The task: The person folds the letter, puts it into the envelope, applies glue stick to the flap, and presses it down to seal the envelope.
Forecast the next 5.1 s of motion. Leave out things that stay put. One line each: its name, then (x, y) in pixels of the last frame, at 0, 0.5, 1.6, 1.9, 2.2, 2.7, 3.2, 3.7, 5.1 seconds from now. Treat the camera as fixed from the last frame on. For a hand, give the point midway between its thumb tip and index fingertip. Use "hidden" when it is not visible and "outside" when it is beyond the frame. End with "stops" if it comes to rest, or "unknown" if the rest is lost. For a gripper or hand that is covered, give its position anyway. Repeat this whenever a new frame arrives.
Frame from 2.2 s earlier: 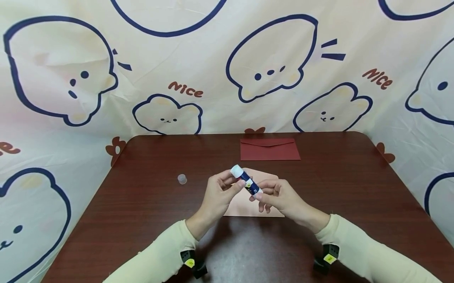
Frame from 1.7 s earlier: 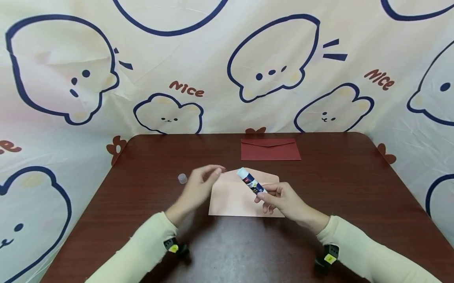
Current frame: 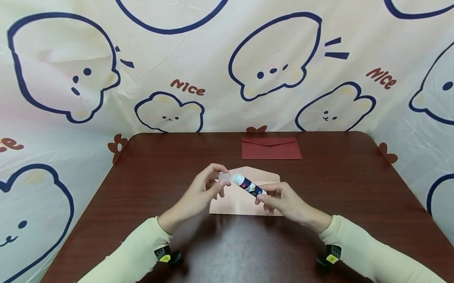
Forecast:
blue and white glue stick: (250, 187) (250, 191) (250, 196) (250, 196) (249, 195) (249, 196) (248, 196) (249, 200) (292, 176)
translucent glue stick cap: (224, 178) (228, 185) (230, 193) (231, 193) (231, 192) (232, 193) (231, 192) (234, 196) (285, 167)
left hand: (223, 177) (228, 184) (230, 196) (230, 195) (231, 195) (231, 196) (230, 195) (234, 198) (232, 198)
right hand: (250, 197) (251, 199) (252, 201) (251, 201) (251, 201) (249, 202) (249, 201) (244, 204) (289, 180)

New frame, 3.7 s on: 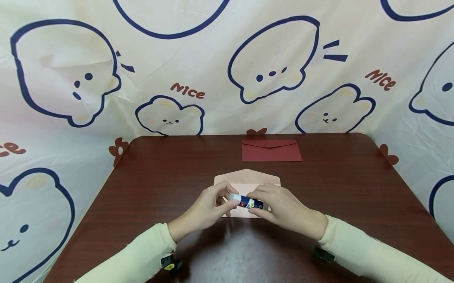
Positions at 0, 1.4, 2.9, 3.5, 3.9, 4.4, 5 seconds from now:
blue and white glue stick: (249, 202) (292, 178) (333, 172) stops
translucent glue stick cap: (234, 198) (284, 169) (328, 162) stops
right hand: (244, 206) (289, 182) (329, 175) (329, 173) (329, 173) (328, 173) (331, 167)

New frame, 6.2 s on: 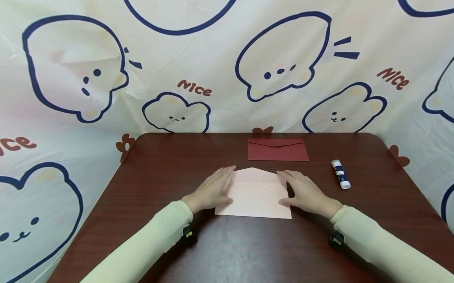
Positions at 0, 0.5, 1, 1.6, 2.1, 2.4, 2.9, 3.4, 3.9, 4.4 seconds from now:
left hand: (229, 183) (232, 186) (232, 192) (233, 194) (252, 199) (255, 201) (241, 199) (228, 198) stops
right hand: (274, 186) (269, 187) (265, 194) (261, 197) (261, 197) (261, 197) (261, 198) (260, 199) (230, 200) (241, 202)

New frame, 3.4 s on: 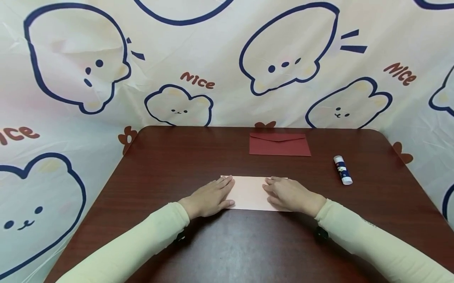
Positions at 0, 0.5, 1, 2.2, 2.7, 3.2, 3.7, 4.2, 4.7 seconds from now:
pale pink envelope: (253, 193) (255, 193) (252, 193) (255, 193) (255, 193) (255, 193) (253, 193) (245, 190) (234, 183)
left hand: (229, 192) (229, 192) (230, 192) (230, 192) (230, 190) (236, 198) (236, 215) (228, 210) (217, 204)
right hand: (261, 194) (232, 195) (243, 197) (274, 195) (272, 194) (272, 201) (273, 214) (264, 209) (252, 201)

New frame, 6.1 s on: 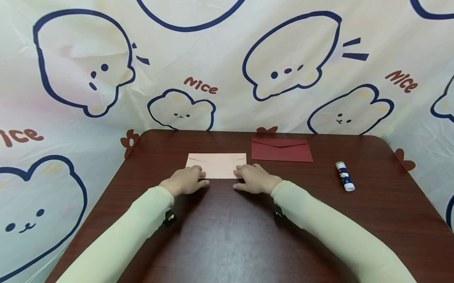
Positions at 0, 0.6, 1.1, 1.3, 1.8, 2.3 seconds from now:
pale pink envelope: (216, 166) (218, 155) (221, 149) stops
left hand: (198, 184) (202, 172) (207, 158) stops
right hand: (229, 180) (231, 169) (230, 161) stops

